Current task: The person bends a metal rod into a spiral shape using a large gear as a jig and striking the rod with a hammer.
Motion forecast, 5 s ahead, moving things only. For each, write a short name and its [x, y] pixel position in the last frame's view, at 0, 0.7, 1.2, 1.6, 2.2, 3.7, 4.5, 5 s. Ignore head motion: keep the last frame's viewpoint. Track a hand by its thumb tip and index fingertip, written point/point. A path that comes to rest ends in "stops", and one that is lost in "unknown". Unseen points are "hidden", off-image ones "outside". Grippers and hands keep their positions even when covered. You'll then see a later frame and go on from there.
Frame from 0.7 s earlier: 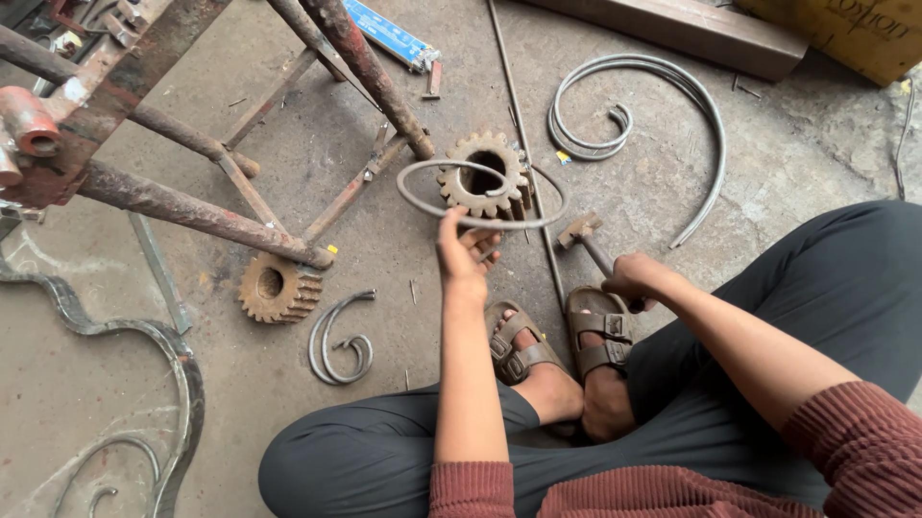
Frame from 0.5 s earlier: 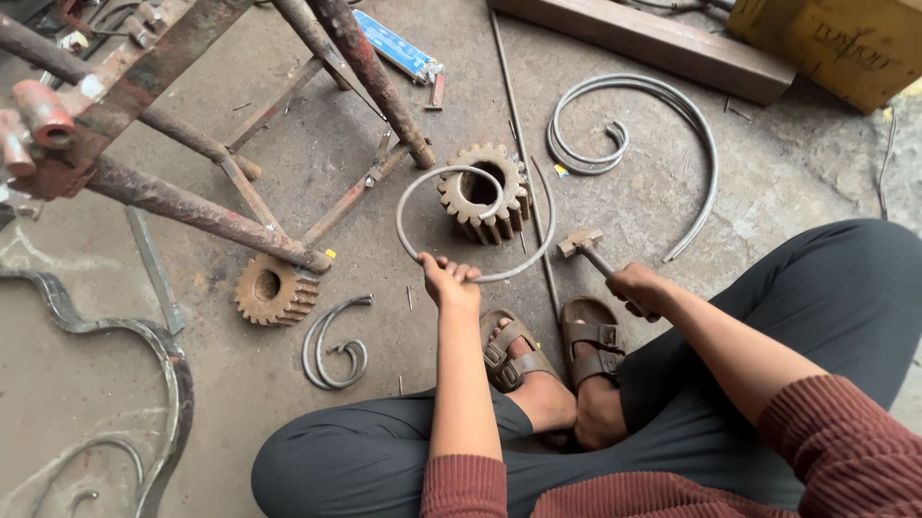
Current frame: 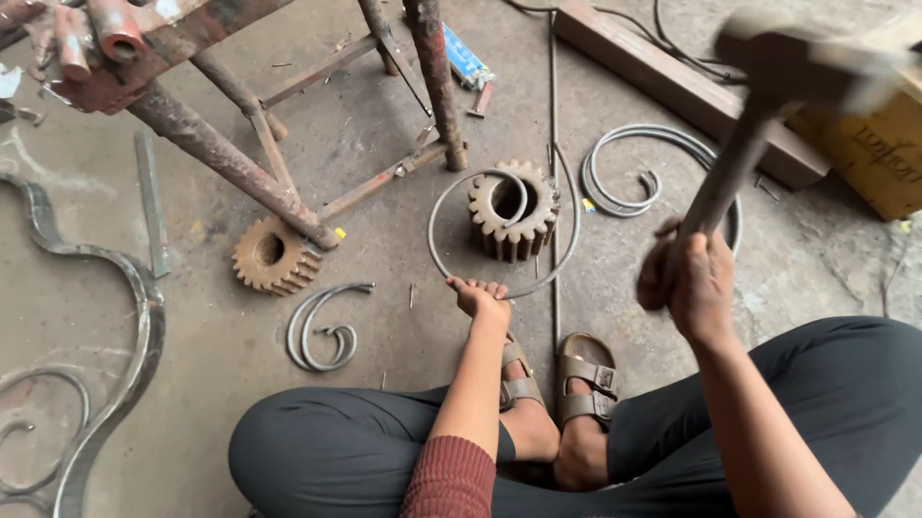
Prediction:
spiral-bent metal rod: [504, 227] [503, 239] [508, 236] [515, 238] [522, 243] [544, 238] [567, 230] [555, 231]
metal-handled hammer: [735, 161] [641, 130] [596, 185] [600, 146] [618, 123] [640, 283] [635, 276] [628, 282]
left hand: [443, 279]/[471, 291] [436, 281]/[462, 299] [434, 265]/[456, 284] [435, 266]/[455, 291] [443, 268]/[462, 292] [519, 249]/[531, 250] [556, 256]/[562, 253] [532, 258]/[540, 255]
right hand: [689, 240]/[664, 237] [639, 215]/[629, 234] [605, 229]/[607, 251] [592, 204]/[593, 203] [591, 188]/[594, 191] [639, 280]/[633, 298] [631, 277]/[620, 291] [620, 287]/[613, 303]

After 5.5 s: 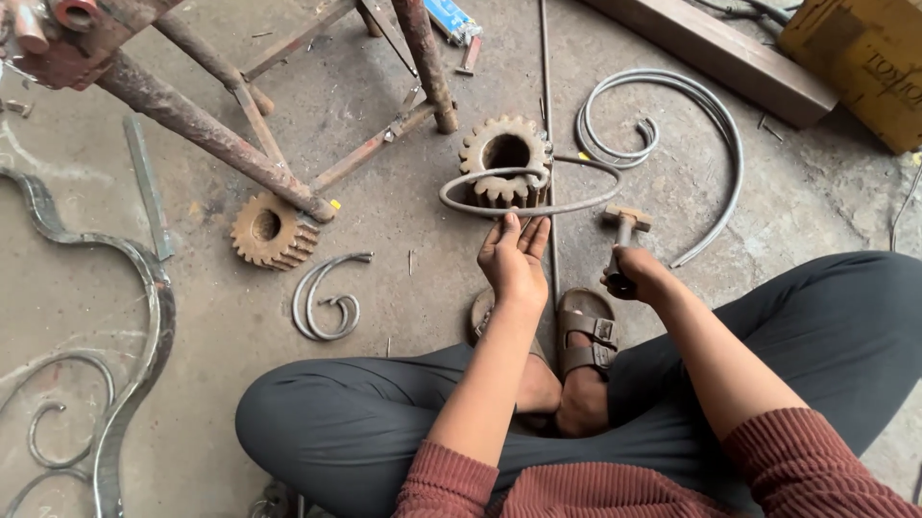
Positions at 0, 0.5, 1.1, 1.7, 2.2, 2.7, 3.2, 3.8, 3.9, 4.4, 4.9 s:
spiral-bent metal rod: [530, 184] [520, 219] [502, 194] [504, 198] [518, 211] [502, 211] [537, 188] [546, 172] [544, 173] stops
metal-handled hammer: [624, 240] [629, 250] [739, 74] [642, 65] [580, 74] [557, 163] [661, 242] [636, 249] stops
left hand: [510, 216]/[520, 209] [470, 247]/[492, 252] [440, 242]/[468, 260] [441, 247]/[468, 265] [451, 244]/[477, 252] [438, 250]/[465, 268] [524, 213]/[536, 209] [529, 200]/[537, 193] stops
right hand: [617, 245]/[610, 261] [620, 252]/[618, 262] [673, 169]/[672, 147] [611, 157]/[615, 162] [585, 150]/[597, 164] [586, 212]/[599, 234] [654, 247]/[660, 258] [622, 251]/[629, 257] stops

